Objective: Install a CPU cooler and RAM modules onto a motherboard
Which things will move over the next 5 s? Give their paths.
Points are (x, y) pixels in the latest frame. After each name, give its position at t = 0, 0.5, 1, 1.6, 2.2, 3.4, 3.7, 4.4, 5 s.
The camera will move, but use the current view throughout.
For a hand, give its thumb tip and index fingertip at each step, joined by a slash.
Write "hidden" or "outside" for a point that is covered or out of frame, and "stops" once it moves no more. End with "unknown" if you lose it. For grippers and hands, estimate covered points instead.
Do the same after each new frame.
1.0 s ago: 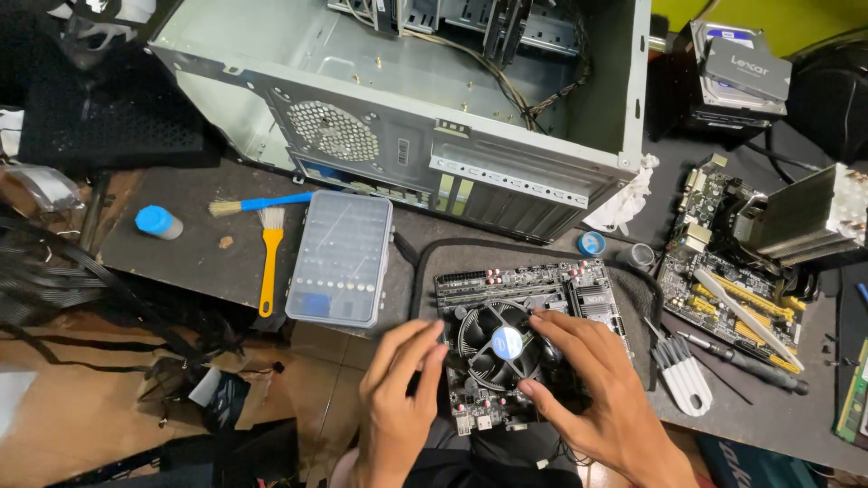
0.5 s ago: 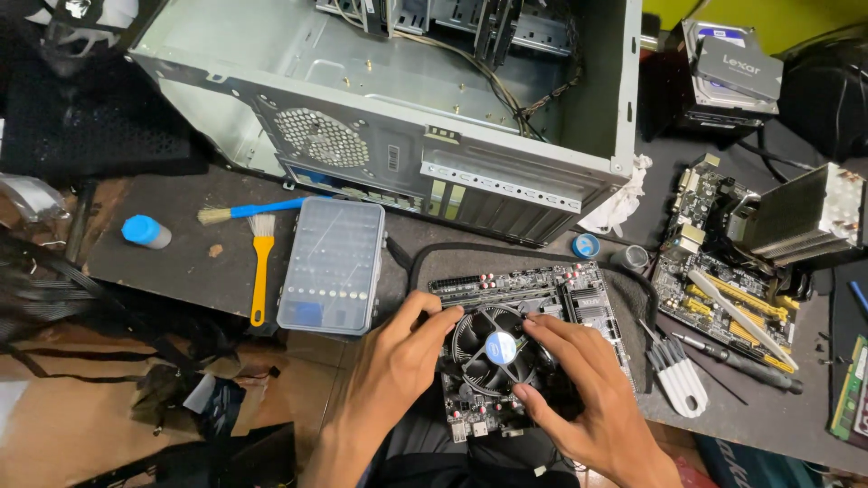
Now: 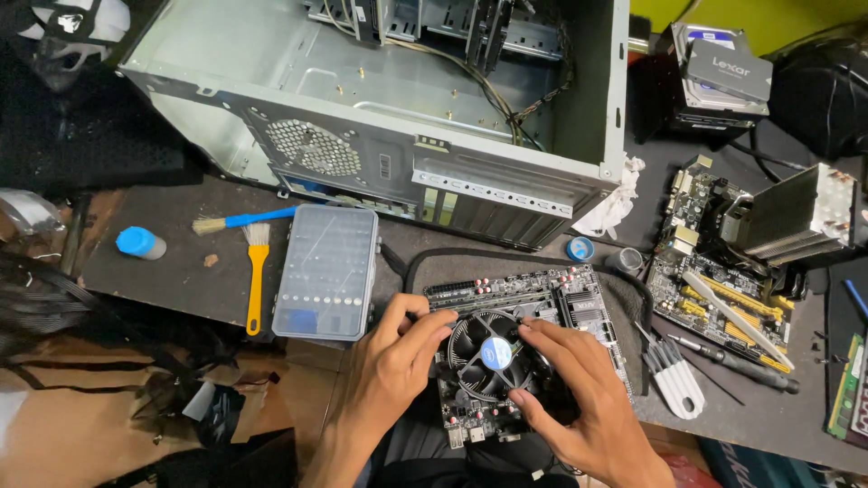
black round CPU cooler fan with blue label: (494, 355) (495, 358) (493, 356) (492, 362) (493, 363) (524, 362) (526, 359) (518, 352) (504, 353)
left hand: (444, 333)/(451, 319) (434, 327)/(455, 319) (431, 331)/(447, 317) (441, 405)/(446, 410) (443, 401)/(446, 414) (523, 402)/(550, 313) (523, 393)/(555, 310) (522, 397)/(548, 300) (500, 405)/(451, 314)
right hand: (514, 395)/(520, 334) (515, 393)/(522, 334) (510, 400)/(520, 331) (489, 420)/(495, 344) (493, 414)/(502, 350) (596, 380)/(577, 360) (600, 376)/(574, 361) (569, 335)/(550, 306) (550, 324)/(523, 302)

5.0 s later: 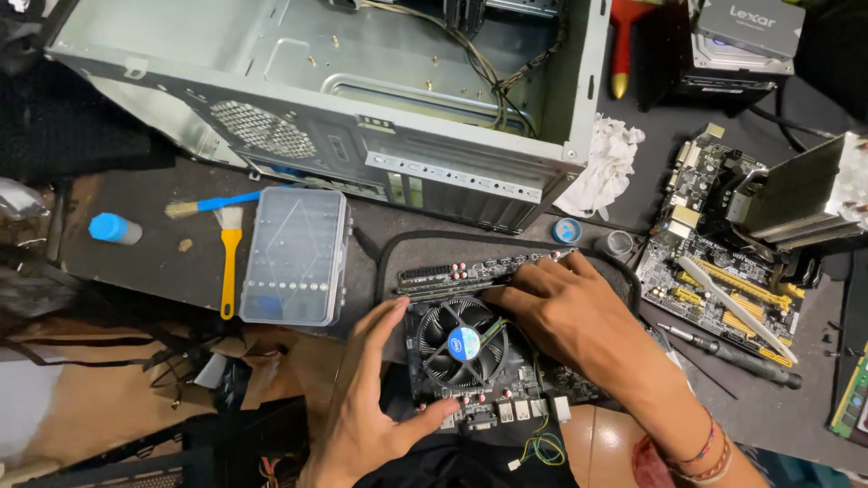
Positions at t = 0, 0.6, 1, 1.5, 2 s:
left hand: (452, 400)/(403, 305) (428, 402)/(404, 374) (422, 397)/(414, 387) (428, 392)/(422, 384) (433, 393)/(419, 374)
right hand: (518, 313)/(491, 290) (516, 320)/(504, 306) (494, 395)/(510, 375) (494, 390)/(512, 380) (507, 388)/(520, 372)

